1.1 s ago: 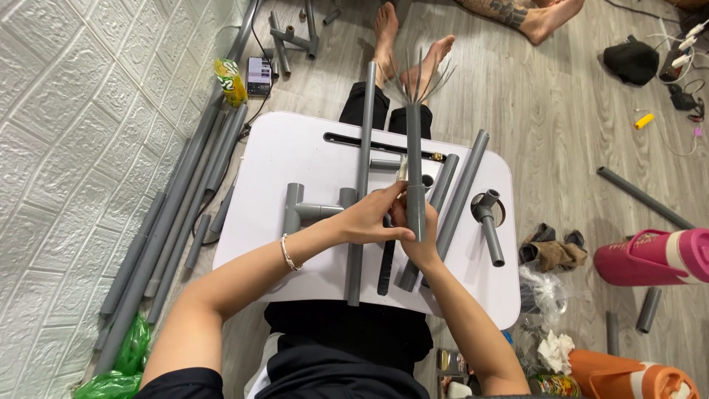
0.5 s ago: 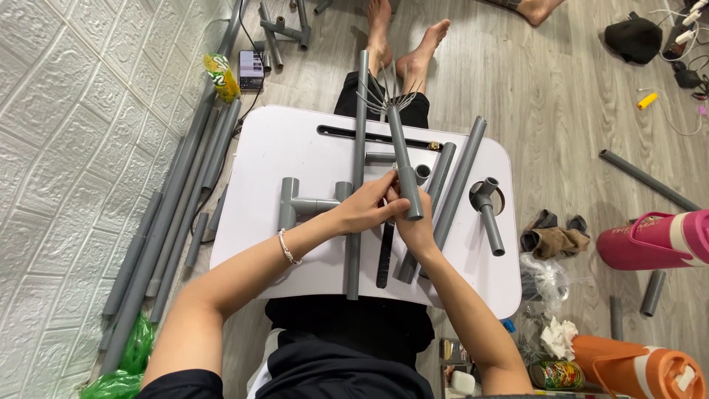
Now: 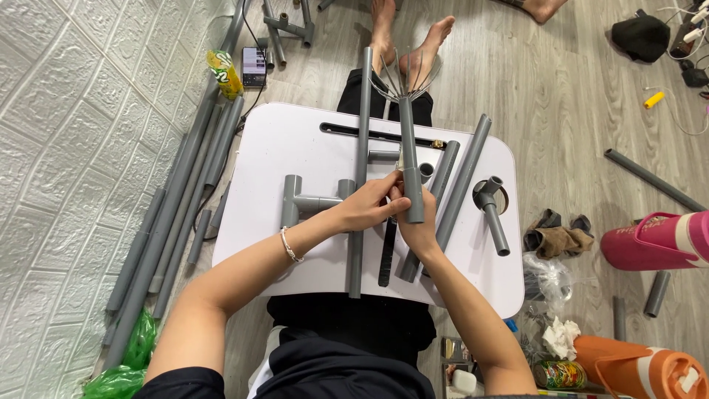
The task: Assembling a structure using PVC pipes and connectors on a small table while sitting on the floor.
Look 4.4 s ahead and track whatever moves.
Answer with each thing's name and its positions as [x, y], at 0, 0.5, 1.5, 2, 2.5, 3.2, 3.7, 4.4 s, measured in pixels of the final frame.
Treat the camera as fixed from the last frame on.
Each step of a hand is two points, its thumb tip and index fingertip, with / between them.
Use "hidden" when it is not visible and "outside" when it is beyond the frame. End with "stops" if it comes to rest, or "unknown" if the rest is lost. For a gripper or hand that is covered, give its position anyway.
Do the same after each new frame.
gray PVC pipe tool with wide wire prongs: [409, 150] [398, 158] [369, 153] [380, 143] [367, 141] [369, 138] [362, 137] [356, 124]
gray PVC pipe tool with short wire prongs: [487, 197] [487, 197] [487, 197] [492, 184] [607, 179] [443, 152] [440, 150] [448, 148]
left hand: [413, 199]/[409, 189] [406, 190]/[416, 175] [395, 183]/[400, 177] [410, 199]/[394, 195] [392, 183]/[377, 196] [394, 180]/[361, 202] [385, 179]/[354, 199] [341, 150]/[323, 164]
right hand: [390, 182]/[393, 198] [398, 193]/[399, 209] [439, 203]/[443, 188] [500, 206]/[517, 209] [576, 217]/[634, 187] [409, 174]/[410, 199] [406, 173]/[407, 197] [417, 171]/[420, 174]

